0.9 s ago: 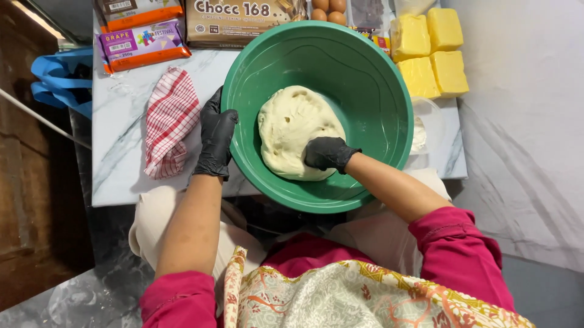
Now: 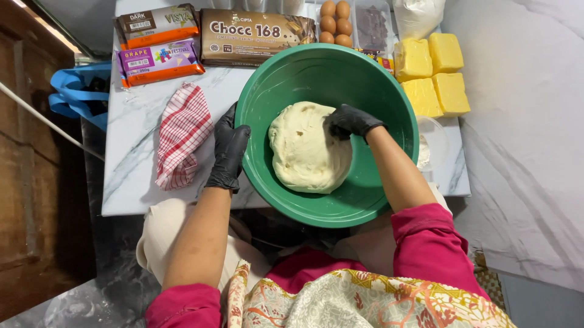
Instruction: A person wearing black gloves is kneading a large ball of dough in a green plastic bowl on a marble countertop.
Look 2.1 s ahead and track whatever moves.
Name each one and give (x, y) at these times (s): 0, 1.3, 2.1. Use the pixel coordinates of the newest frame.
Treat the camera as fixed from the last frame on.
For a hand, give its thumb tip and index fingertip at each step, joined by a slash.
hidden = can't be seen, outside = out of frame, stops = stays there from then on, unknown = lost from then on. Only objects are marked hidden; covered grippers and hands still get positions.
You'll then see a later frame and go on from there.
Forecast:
right hand: (327, 121)/(330, 129) (312, 167)/(313, 159) (300, 95)/(303, 103)

